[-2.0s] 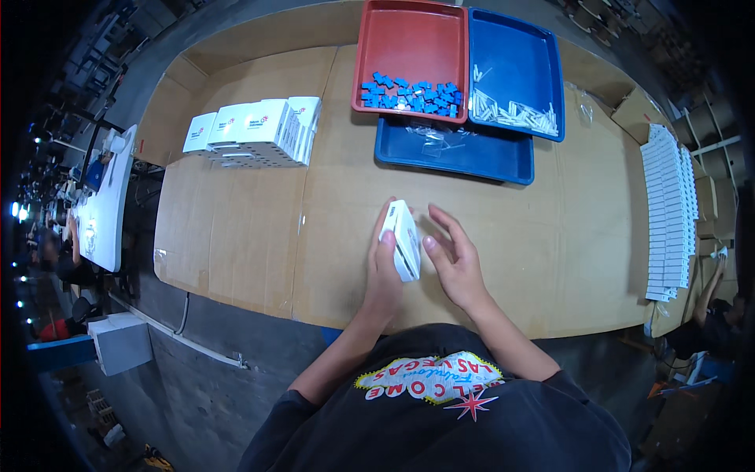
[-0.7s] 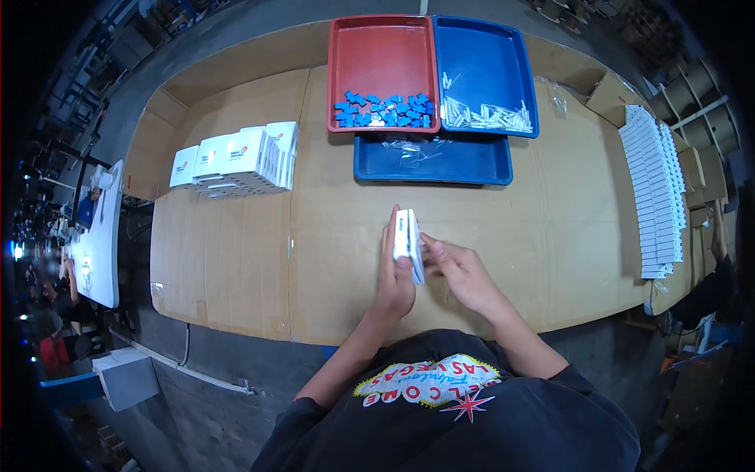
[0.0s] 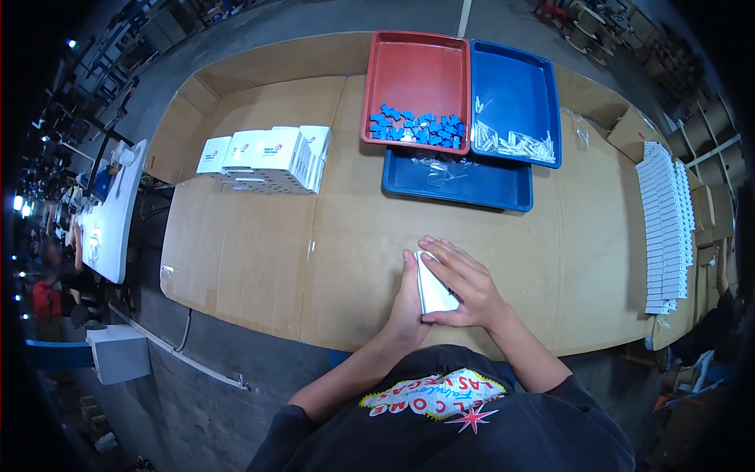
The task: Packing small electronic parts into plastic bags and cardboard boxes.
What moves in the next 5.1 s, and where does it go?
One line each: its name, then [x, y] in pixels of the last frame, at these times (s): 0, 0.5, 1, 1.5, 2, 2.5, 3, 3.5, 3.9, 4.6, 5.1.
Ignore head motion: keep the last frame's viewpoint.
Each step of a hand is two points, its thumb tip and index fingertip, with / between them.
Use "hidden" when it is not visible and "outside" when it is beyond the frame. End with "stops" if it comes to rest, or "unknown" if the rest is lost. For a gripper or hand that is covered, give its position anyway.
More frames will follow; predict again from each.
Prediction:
white plastic socket box base: [425, 289] [382, 254] [408, 272] [394, 268] [390, 270] [406, 276] [393, 263] [396, 263] [395, 262] [425, 295] [420, 285]
white square plastic cover: [436, 287] [400, 252] [396, 274] [407, 260] [401, 260] [417, 270] [400, 253] [387, 265] [407, 258] [442, 289] [476, 274]
left hand: [406, 252]/[445, 248] [378, 266]/[381, 219] [418, 311]/[388, 230] [380, 283]/[391, 235] [358, 243]/[403, 237] [384, 246]/[421, 243] [378, 251]/[392, 230] [397, 291]/[388, 238] [411, 294]/[380, 233] [405, 263]/[442, 267] [396, 280]/[399, 260]
right hand: [422, 317]/[425, 257] [416, 302]/[427, 240] [411, 286]/[413, 244] [408, 278]/[406, 245] [411, 296]/[416, 243] [405, 302]/[406, 249] [416, 274]/[419, 242] [402, 277]/[404, 251] [410, 278]/[404, 248] [422, 318]/[424, 262] [467, 292]/[473, 286]

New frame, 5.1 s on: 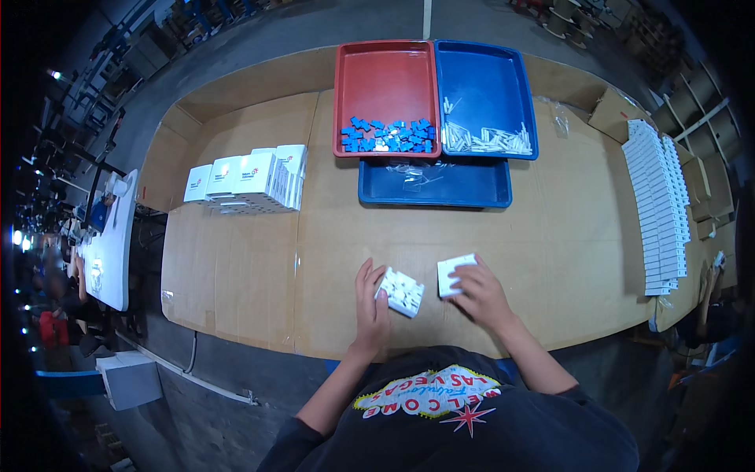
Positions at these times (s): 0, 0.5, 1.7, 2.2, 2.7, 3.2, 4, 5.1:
white plastic socket box base: [401, 291] [396, 258] [388, 269] stops
white square plastic cover: [458, 275] [445, 254] [445, 265] stops
small clear plastic bag: hidden hidden [428, 178] [488, 193] [416, 261] [411, 270] [415, 248] [410, 282]
left hand: [380, 288]/[381, 268] [405, 282]/[401, 260] [398, 289]/[386, 268] [395, 291]/[380, 268] [399, 257]/[407, 256] [390, 264]/[381, 262] [408, 282]/[404, 283] [424, 295]/[416, 260]
right hand: [452, 294]/[457, 287] [445, 284]/[441, 268] [432, 184]/[441, 183] [504, 197]/[500, 193] [432, 259]/[428, 256] [420, 272]/[426, 276] [426, 262]/[428, 256] [420, 274]/[408, 273]

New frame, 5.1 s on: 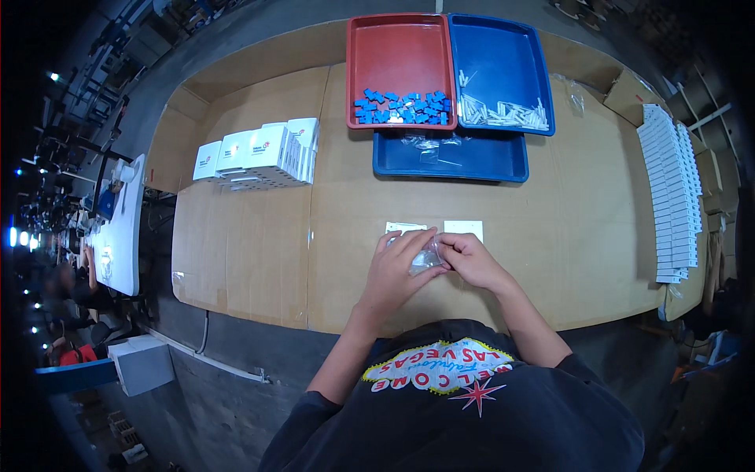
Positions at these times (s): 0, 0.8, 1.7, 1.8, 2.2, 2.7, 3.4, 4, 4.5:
small clear plastic bag: [426, 256] [424, 270] [426, 276] [428, 274] [420, 287] [423, 285] [425, 280] stops
left hand: [441, 269]/[433, 233] [421, 249]/[438, 253] [418, 244]/[440, 256] [419, 244]/[440, 254] [422, 254]/[440, 268] [416, 260]/[445, 272] [419, 256]/[448, 267] stops
right hand: [437, 248]/[424, 247] [430, 248]/[424, 261] [426, 247]/[413, 261] [427, 241]/[416, 259] [418, 275]/[421, 288] [490, 151]/[481, 147] [478, 119]/[471, 113] [484, 120]/[484, 115] [492, 127]/[490, 125]

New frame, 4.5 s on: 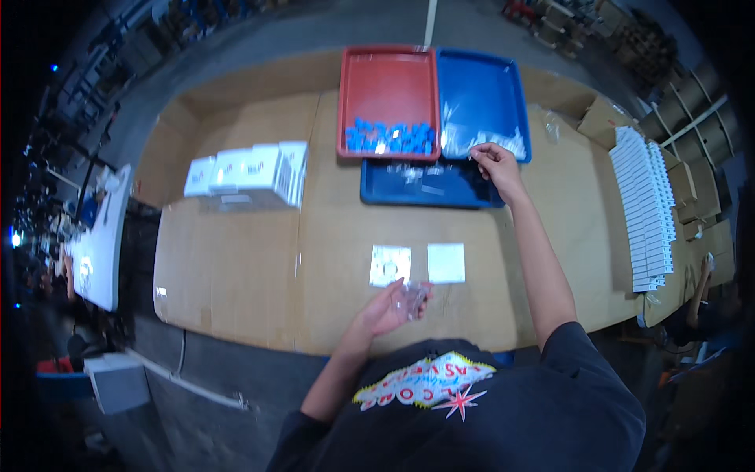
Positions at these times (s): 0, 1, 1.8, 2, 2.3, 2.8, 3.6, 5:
small clear plastic bag: [409, 301] [422, 303] [428, 306] [427, 298] [421, 309] [420, 300] stops
small white plastic wall plug: [472, 156] [427, 277] [435, 288] [431, 279] hidden hidden hidden hidden
small white plastic wall plug: hidden hidden hidden hidden hidden [484, 145] [488, 130] [427, 292]
left hand: [399, 278]/[429, 285] [415, 282]/[438, 289] [423, 273]/[445, 283] [423, 271]/[445, 283] [419, 282]/[440, 296] [411, 277]/[439, 291] [413, 281]/[438, 291] [417, 282]/[438, 288]
right hand: [472, 156]/[470, 155] [431, 286]/[427, 295] [425, 292]/[435, 305] [426, 282]/[434, 300] [421, 291]/[428, 302] [488, 153]/[482, 146] [489, 137]/[488, 126] [432, 295]/[424, 299]

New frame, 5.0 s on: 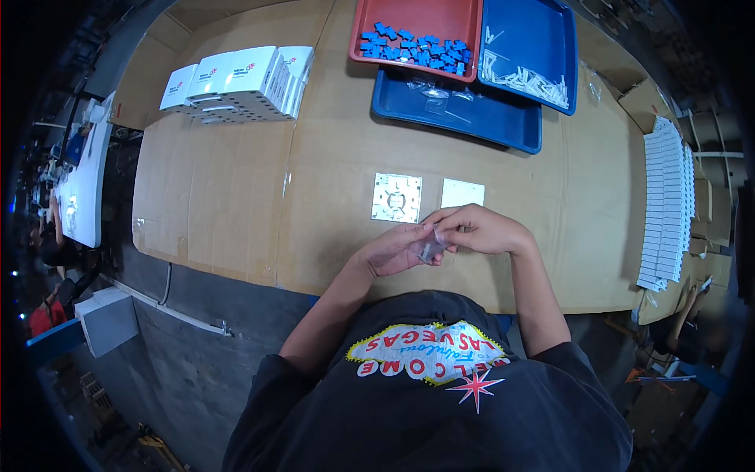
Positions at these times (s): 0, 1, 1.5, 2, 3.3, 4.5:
small white plastic wall plug: [438, 235] [422, 254] [420, 255] hidden [421, 252] [424, 253]
small white plastic wall plug: hidden hidden hidden hidden [498, 137] [436, 225]
right hand: [444, 239]/[432, 242] [434, 228]/[432, 243] [474, 164]/[469, 169] [501, 75]/[496, 70] [498, 138]/[500, 133] [437, 235]/[433, 240]

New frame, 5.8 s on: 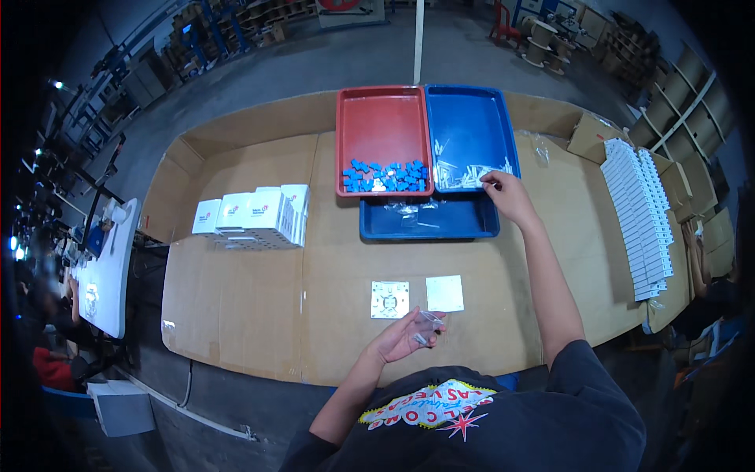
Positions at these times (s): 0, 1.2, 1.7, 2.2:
small white plastic wall plug: [485, 182] [441, 300] [429, 325] [427, 329]
right hand: [485, 187]/[483, 183] [444, 301]/[442, 296] [430, 317]/[427, 319] [425, 314]/[424, 319]

